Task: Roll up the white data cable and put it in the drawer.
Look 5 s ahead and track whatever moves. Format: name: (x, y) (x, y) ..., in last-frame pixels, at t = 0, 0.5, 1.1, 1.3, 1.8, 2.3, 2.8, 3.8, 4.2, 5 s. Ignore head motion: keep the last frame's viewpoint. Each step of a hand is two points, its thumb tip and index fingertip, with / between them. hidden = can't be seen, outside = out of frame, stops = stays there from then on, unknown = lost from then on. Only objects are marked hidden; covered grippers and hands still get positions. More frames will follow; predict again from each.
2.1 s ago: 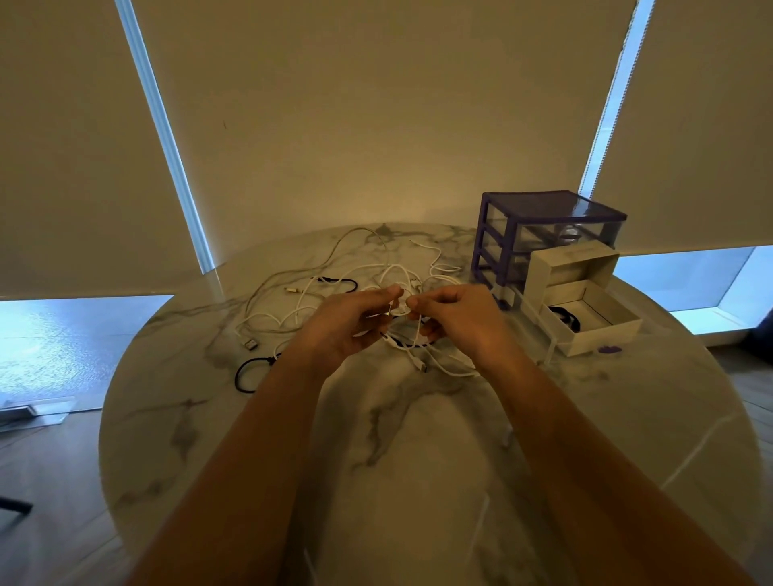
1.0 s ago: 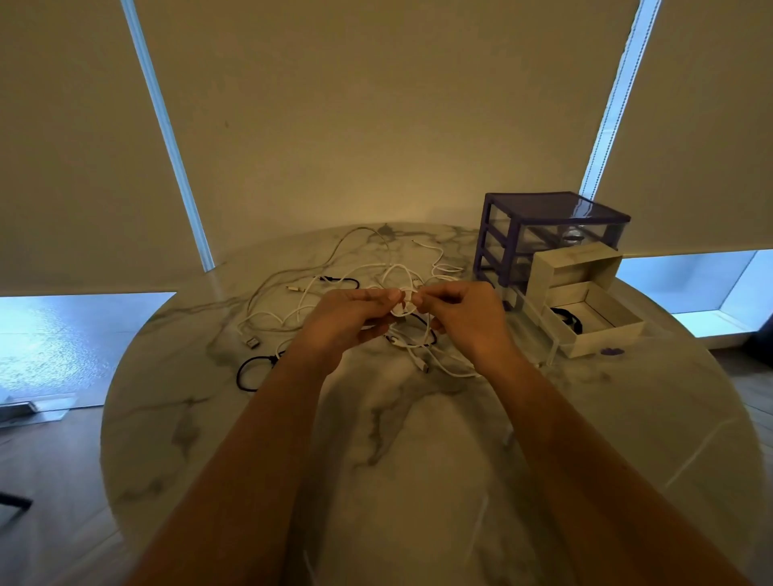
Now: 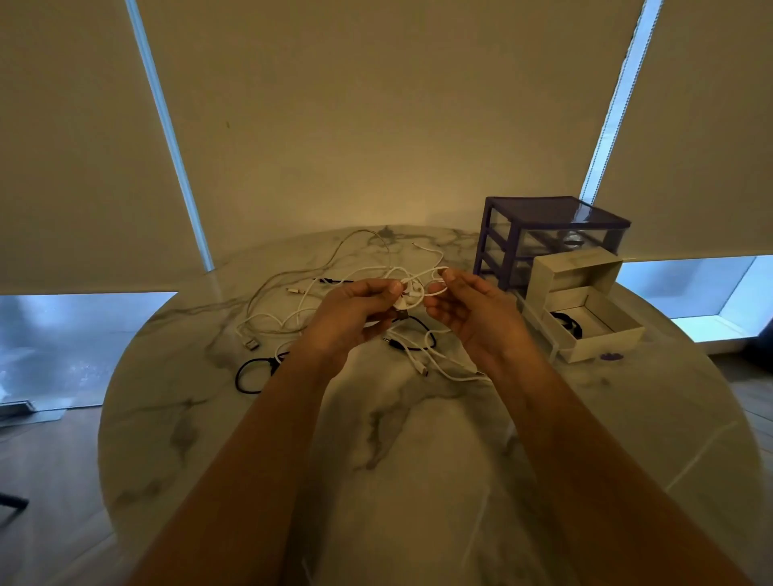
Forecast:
short white data cable: (414, 290) (408, 305) (388, 293) (390, 291) (398, 295) (411, 295) (413, 297) (418, 289) (408, 290) (390, 291)
left hand: (400, 286)/(406, 284) (400, 286)/(406, 289) (360, 264)/(363, 264) (364, 265)/(367, 267) (377, 266)/(384, 271) (397, 281)/(402, 286) (392, 279)/(398, 285) (404, 278)/(411, 280) (399, 273)/(403, 278) (369, 264)/(374, 265)
right hand: (445, 275)/(433, 273) (410, 290)/(407, 286) (400, 366)/(389, 332) (397, 362)/(387, 336) (402, 316)/(402, 309) (431, 288)/(431, 285) (435, 290)/(429, 291) (434, 275)/(421, 275) (409, 291)/(407, 270) (394, 348)/(390, 312)

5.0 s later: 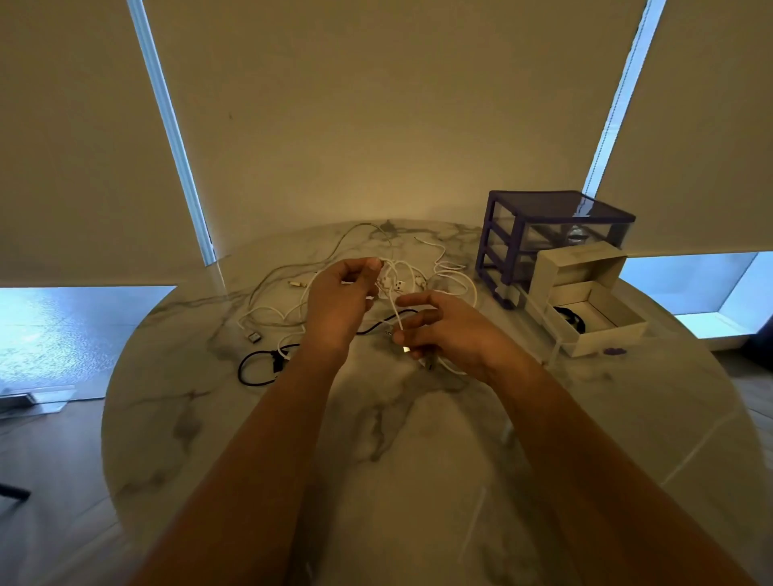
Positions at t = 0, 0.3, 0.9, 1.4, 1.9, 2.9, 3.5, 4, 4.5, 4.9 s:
short white data cable: (394, 284) (400, 282) (408, 295) (410, 291) (410, 290) (407, 293) (407, 296) (407, 295) (409, 292) (401, 292)
left hand: (373, 257)/(378, 258) (379, 262)/(385, 263) (400, 272)/(400, 279) (402, 276)/(403, 276) (411, 283)/(415, 281) (402, 268)/(406, 272) (407, 279)/(408, 288) (407, 288)/(409, 280) (404, 281)/(408, 277) (395, 274)/(398, 269)
right hand: (398, 341)/(393, 305) (403, 341)/(389, 318) (412, 301)/(408, 300) (421, 284)/(420, 300) (421, 286)/(417, 286) (419, 298)/(413, 283) (422, 292)/(416, 282) (421, 290)/(410, 282) (403, 301)/(406, 285) (403, 317)/(397, 300)

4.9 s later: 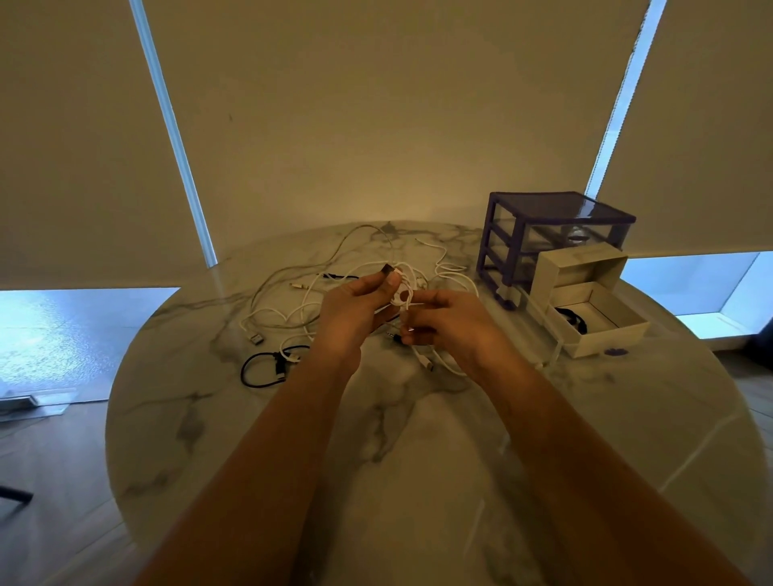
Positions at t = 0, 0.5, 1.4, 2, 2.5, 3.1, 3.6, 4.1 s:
short white data cable: (402, 294) (407, 298) (409, 298) (409, 294) (452, 295) (589, 294) (586, 305) (576, 320)
left hand: (397, 276)/(399, 271) (397, 285)/(405, 291) (395, 282)/(399, 268) (400, 279)/(396, 272) (436, 283)/(435, 280) (563, 284)/(553, 291) (565, 320)/(533, 301) (553, 318)/(533, 303)
right hand: (404, 319)/(398, 302) (416, 309)/(410, 294) (409, 309)/(406, 297) (421, 297)/(413, 294) (457, 300)/(457, 281) (603, 288)/(603, 279) (594, 292)/(612, 305) (590, 307)/(609, 308)

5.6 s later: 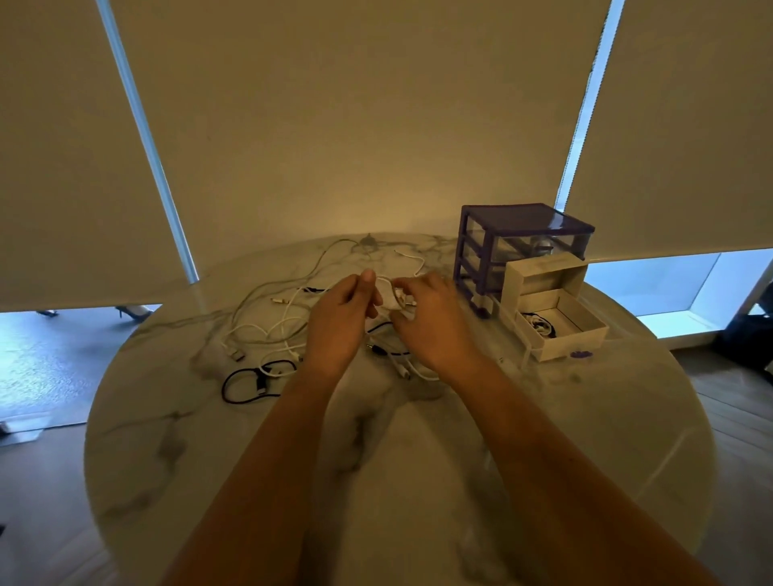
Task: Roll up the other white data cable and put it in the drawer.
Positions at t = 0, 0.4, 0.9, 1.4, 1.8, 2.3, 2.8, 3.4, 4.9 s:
long white data cable: (389, 290) (370, 290) (369, 301) (377, 289) (378, 281) (367, 278) (362, 305) (368, 308) (383, 183)
left hand: (367, 270)/(381, 302) (336, 275)/(364, 281) (327, 257)/(350, 240) (363, 283)/(383, 286) (357, 277)/(370, 302) (326, 262)/(348, 264) (332, 261)/(353, 259) (350, 272)/(370, 271) (317, 232)/(337, 256)
right hand: (393, 310)/(393, 281) (388, 303)/(389, 311) (374, 316)/(371, 328) (372, 290)/(372, 291) (395, 273)/(381, 266) (382, 301)/(377, 295) (375, 315)/(377, 330) (387, 303)/(387, 319) (423, 202)/(408, 194)

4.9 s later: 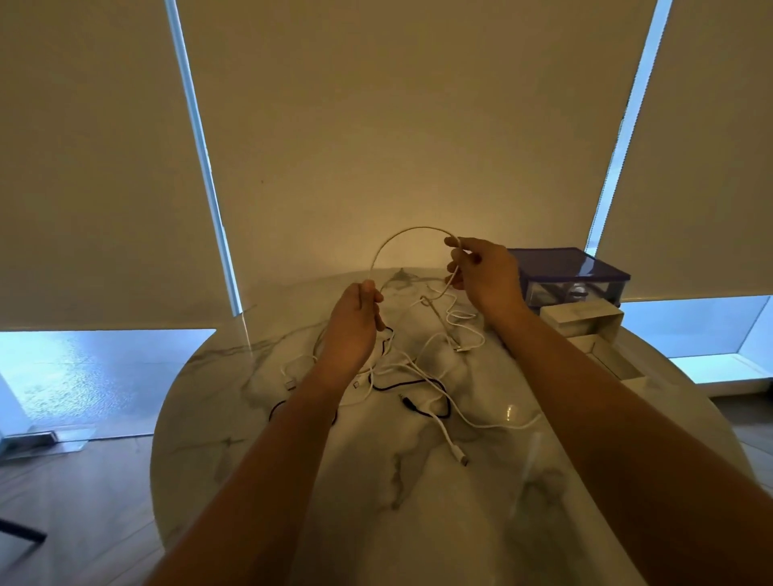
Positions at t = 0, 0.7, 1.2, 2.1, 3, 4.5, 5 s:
long white data cable: (423, 230) (425, 221) (433, 222) (427, 237) (435, 324) (402, 258) (381, 269)
left hand: (364, 278)/(381, 299) (406, 300)/(392, 307) (412, 305)/(397, 302) (413, 305)/(402, 316) (398, 356)/(396, 351) (366, 248)/(375, 271) (343, 225)/(369, 225)
right hand: (462, 251)/(447, 242) (462, 209)/(444, 193) (470, 216)/(451, 203) (408, 328)/(401, 335) (426, 334)/(425, 336) (458, 278)/(437, 282) (406, 311)/(390, 316)

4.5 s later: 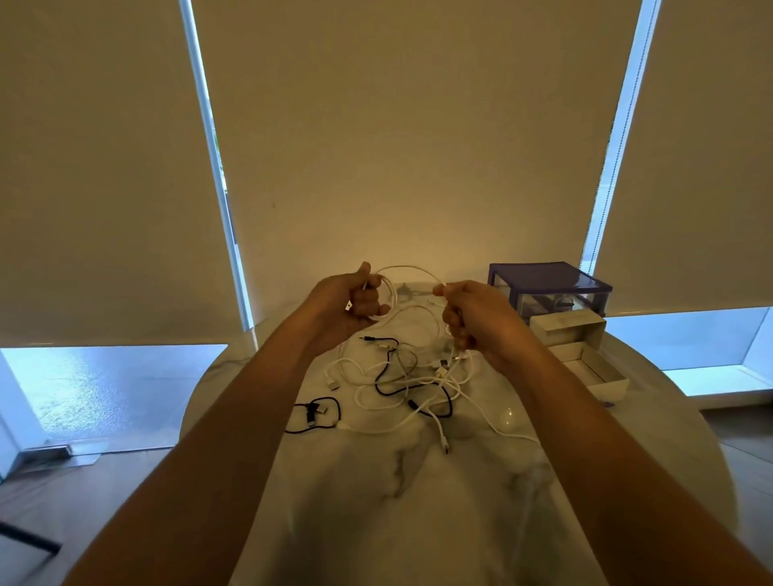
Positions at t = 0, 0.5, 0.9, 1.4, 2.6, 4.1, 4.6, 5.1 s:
long white data cable: (401, 273) (383, 283) (380, 308) (406, 309) (409, 303) (417, 320) (411, 320) (407, 300)
left hand: (370, 265)/(377, 285) (350, 246)/(372, 245) (376, 264)/(398, 279) (401, 291)/(409, 322) (396, 276)/(394, 297) (412, 300)/(413, 299) (394, 304)/(409, 316) (395, 289)/(405, 294)
right hand: (450, 290)/(432, 293) (405, 320)/(392, 325) (399, 315)/(387, 348) (422, 285)/(423, 297) (418, 288)/(412, 292) (427, 309)/(419, 326) (425, 307)/(420, 325) (421, 282)/(416, 298)

